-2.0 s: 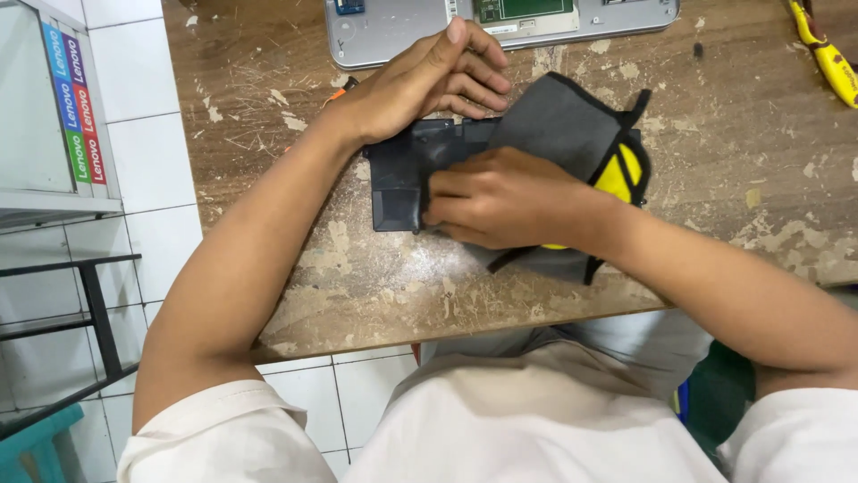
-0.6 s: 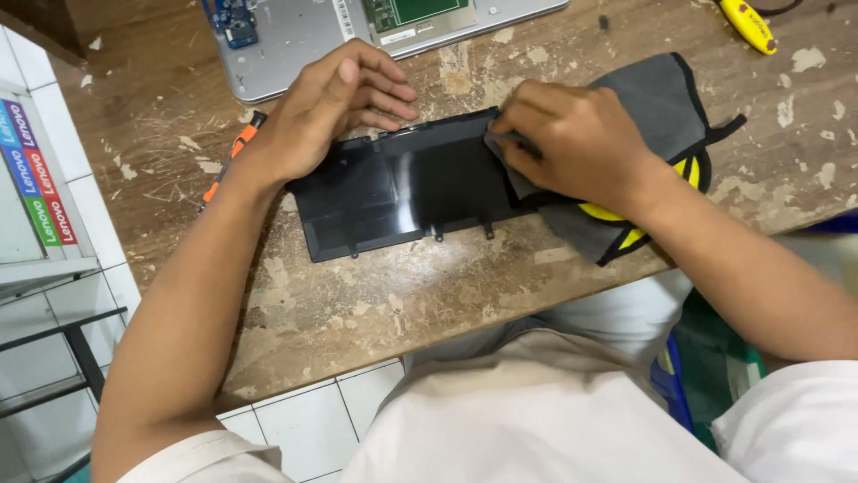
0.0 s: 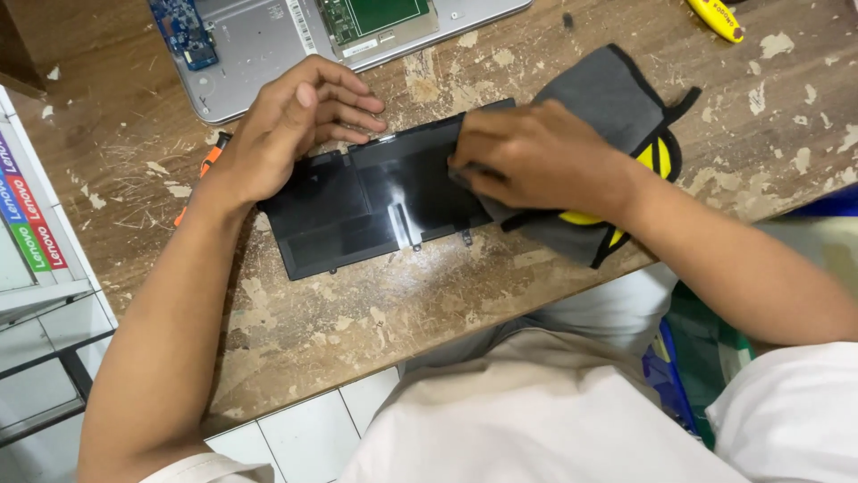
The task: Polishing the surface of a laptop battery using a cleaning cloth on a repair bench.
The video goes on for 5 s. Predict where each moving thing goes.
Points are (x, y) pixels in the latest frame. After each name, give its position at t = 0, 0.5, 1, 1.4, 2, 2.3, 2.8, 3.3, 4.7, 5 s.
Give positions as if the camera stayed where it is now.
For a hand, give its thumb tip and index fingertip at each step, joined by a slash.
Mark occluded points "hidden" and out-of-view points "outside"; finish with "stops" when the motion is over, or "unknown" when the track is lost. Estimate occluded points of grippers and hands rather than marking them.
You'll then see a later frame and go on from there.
black laptop battery: (405, 188) (399, 189) (398, 187) (399, 190) (407, 190) (413, 187) (441, 171) (459, 159) stops
gray and yellow cleaning cloth: (590, 156) (563, 145) (512, 143) (579, 87) (605, 84) (591, 87) (598, 93) (517, 141) (455, 161) (471, 155)
left hand: (312, 94)/(363, 96) (309, 94)/(363, 95) (319, 104)/(360, 99) (364, 250)/(349, 130) (354, 245)/(336, 161) (365, 236)/(348, 151) (400, 217)/(371, 136) (360, 230)/(380, 108) (346, 246)/(357, 155) (348, 248)/(349, 155)
right hand: (462, 173)/(461, 164) (439, 144)/(442, 134) (391, 206)/(403, 197) (470, 107)/(473, 88) (518, 49)/(507, 36) (487, 103)/(474, 96) (513, 73)/(509, 58) (400, 154)/(391, 140) (364, 224)/(356, 219) (363, 169)/(364, 167)

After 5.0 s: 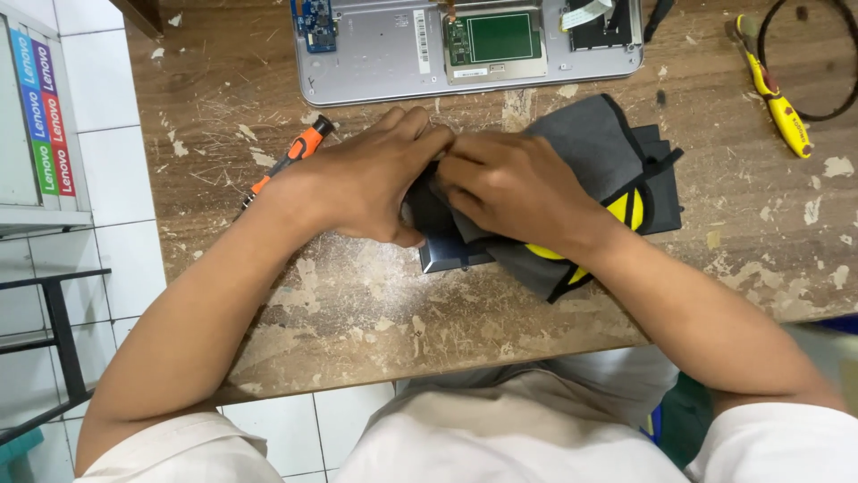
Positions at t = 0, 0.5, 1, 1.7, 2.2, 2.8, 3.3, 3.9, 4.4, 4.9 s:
gray and yellow cleaning cloth: (560, 195) (536, 199) (564, 190) (550, 200) (549, 201) (560, 200) (550, 200) (543, 199) (552, 199) (567, 197)
left hand: (413, 251)/(437, 165) (414, 249)/(448, 167) (412, 252)/(439, 153) (410, 252)/(452, 162) (414, 256)/(445, 129) (413, 252)/(441, 145) (413, 256)/(446, 150) (411, 257)/(447, 145) (413, 258)/(444, 133) (413, 256)/(444, 128)
right hand: (451, 182)/(454, 181) (419, 220)/(421, 221) (452, 186)/(453, 184) (444, 223)/(436, 217) (435, 184)/(435, 183) (447, 170)/(449, 168) (443, 203)/(440, 200) (437, 200)/(434, 197) (432, 175)/(439, 173) (449, 174)/(457, 170)

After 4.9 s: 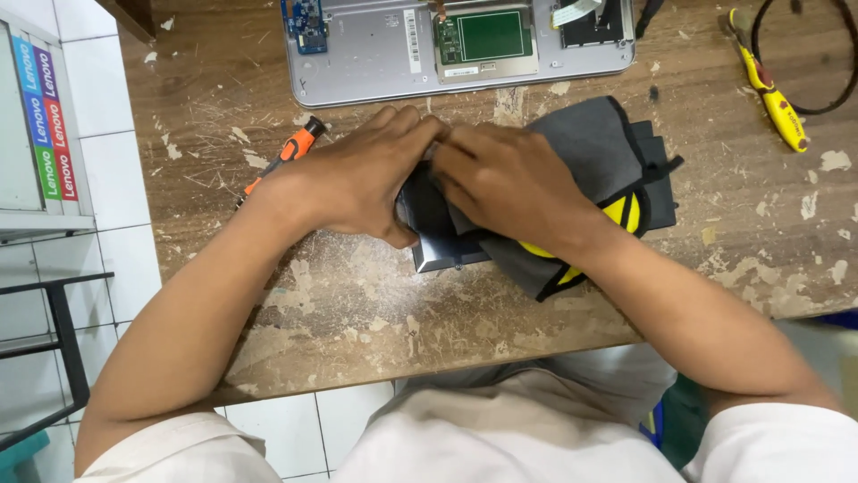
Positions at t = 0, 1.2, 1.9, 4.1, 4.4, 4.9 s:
black laptop battery: (536, 193) (536, 194) (535, 192) (518, 213) (552, 199) (538, 184)
gray and yellow cleaning cloth: (560, 195) (577, 199) (602, 190) (641, 194) (651, 192) (751, 189)
left hand: (408, 255)/(437, 127) (396, 246)/(443, 165) (399, 244)/(442, 164) (612, 335)/(539, 299) (503, 223)/(484, 139) (479, 227)/(461, 152)
right hand: (442, 172)/(450, 168) (473, 225)/(467, 227) (494, 220)/(496, 219) (522, 194)/(520, 192) (542, 192)/(539, 184) (708, 137)/(688, 126)

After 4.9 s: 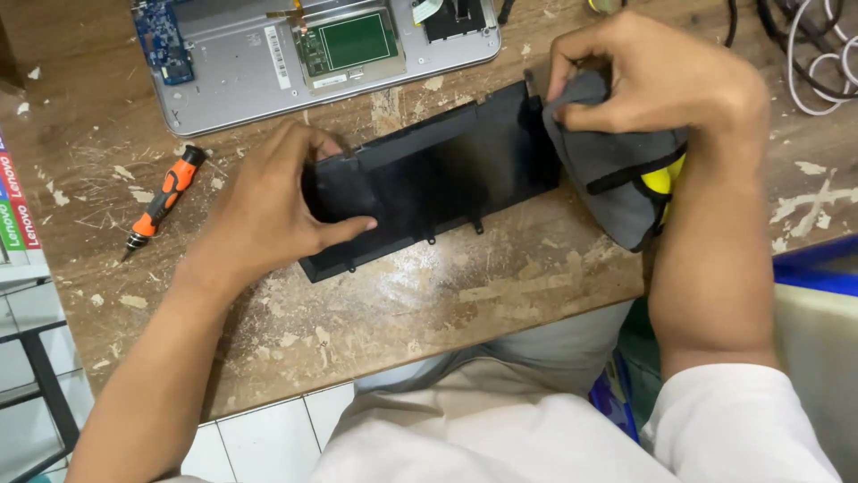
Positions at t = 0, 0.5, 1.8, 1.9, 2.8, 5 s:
black laptop battery: (426, 180) (395, 186) (389, 209) (391, 212) (385, 226) (402, 202)
gray and yellow cleaning cloth: (623, 158) (624, 152) (593, 165) (595, 163) (584, 176) (562, 178)
left hand: (370, 231)/(335, 161) (310, 205)/(289, 216) (371, 285)/(371, 152) (370, 283)/(371, 146) (427, 252)/(351, 190) (194, 12)/(253, 11)
right hand: (575, 112)/(558, 104) (587, 103)/(566, 88) (506, 148)/(494, 142) (511, 139)/(502, 130) (523, 195)/(515, 187) (480, 174)/(455, 174)

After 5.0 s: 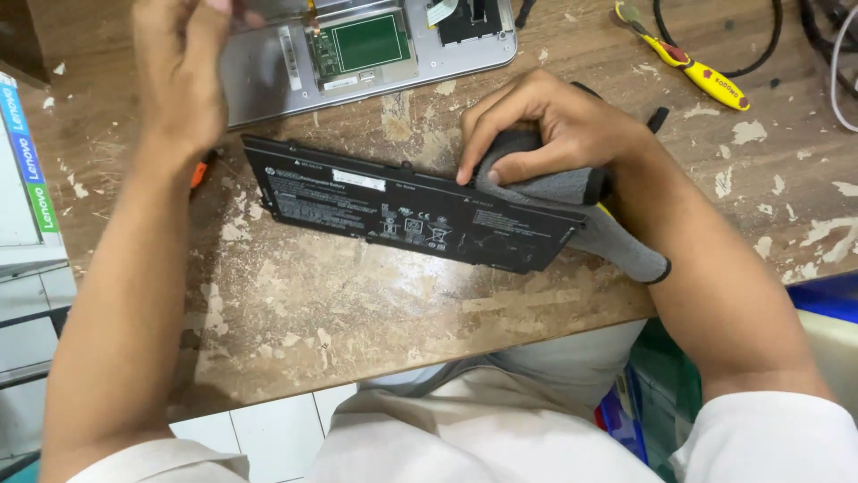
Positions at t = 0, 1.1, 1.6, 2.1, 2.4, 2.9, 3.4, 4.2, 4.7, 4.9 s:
black laptop battery: (406, 208) (384, 183) (383, 185) (380, 190) (387, 192) (397, 197) (398, 194) (404, 202) (419, 216) (424, 219)
gray and yellow cleaning cloth: (570, 192) (552, 167) (569, 179) (637, 177) (573, 188) (553, 201) (456, 167) (459, 175) (495, 196) (505, 192)
left hand: (203, 13)/(265, 11) (320, 173)/(242, 136) (322, 173)/(237, 143) (306, 176)/(234, 153) (316, 174)/(238, 160) (333, 181)/(273, 168) (337, 180)/(276, 164) (360, 184)/(284, 156) (362, 190)/(301, 166) (365, 196)/(305, 169)
right hand: (485, 184)/(459, 182) (468, 179)/(486, 156) (504, 199)/(516, 181) (573, 207)/(581, 188) (508, 210)/(519, 190) (493, 218)/(497, 202) (405, 191)/(410, 173) (422, 197)/(424, 189) (453, 215)/(451, 200) (466, 228)/(458, 204)

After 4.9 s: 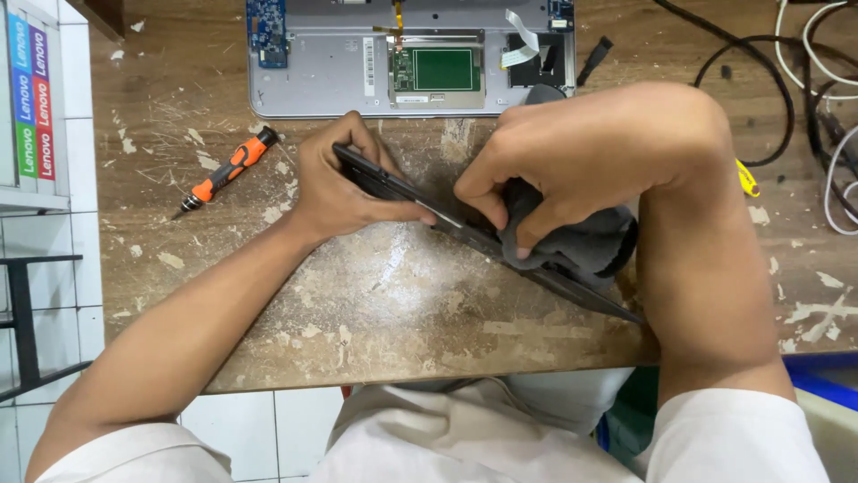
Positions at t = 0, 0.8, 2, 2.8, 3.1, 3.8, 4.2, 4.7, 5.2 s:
black laptop battery: (479, 239) (472, 247) (481, 249) (491, 252) (492, 251) (486, 260) (489, 258) (488, 258) (488, 265)
gray and yellow cleaning cloth: (566, 228) (549, 243) (449, 170) (459, 189) (490, 200) (481, 207) (452, 179) (448, 182) (493, 223)
left hand: (427, 207)/(377, 171) (423, 220)/(391, 191) (431, 229)/(386, 190) (432, 219)/(385, 191) (433, 220)/(384, 188) (431, 234)/(384, 201) stops
right hand: (523, 254)/(519, 231) (503, 262)/(512, 245) (412, 187)/(422, 184) (422, 207)/(433, 204) (459, 225)/(470, 223) (443, 251)/(449, 233) (400, 209)/(417, 199) (394, 215)/(414, 202) (437, 248)/(445, 232)

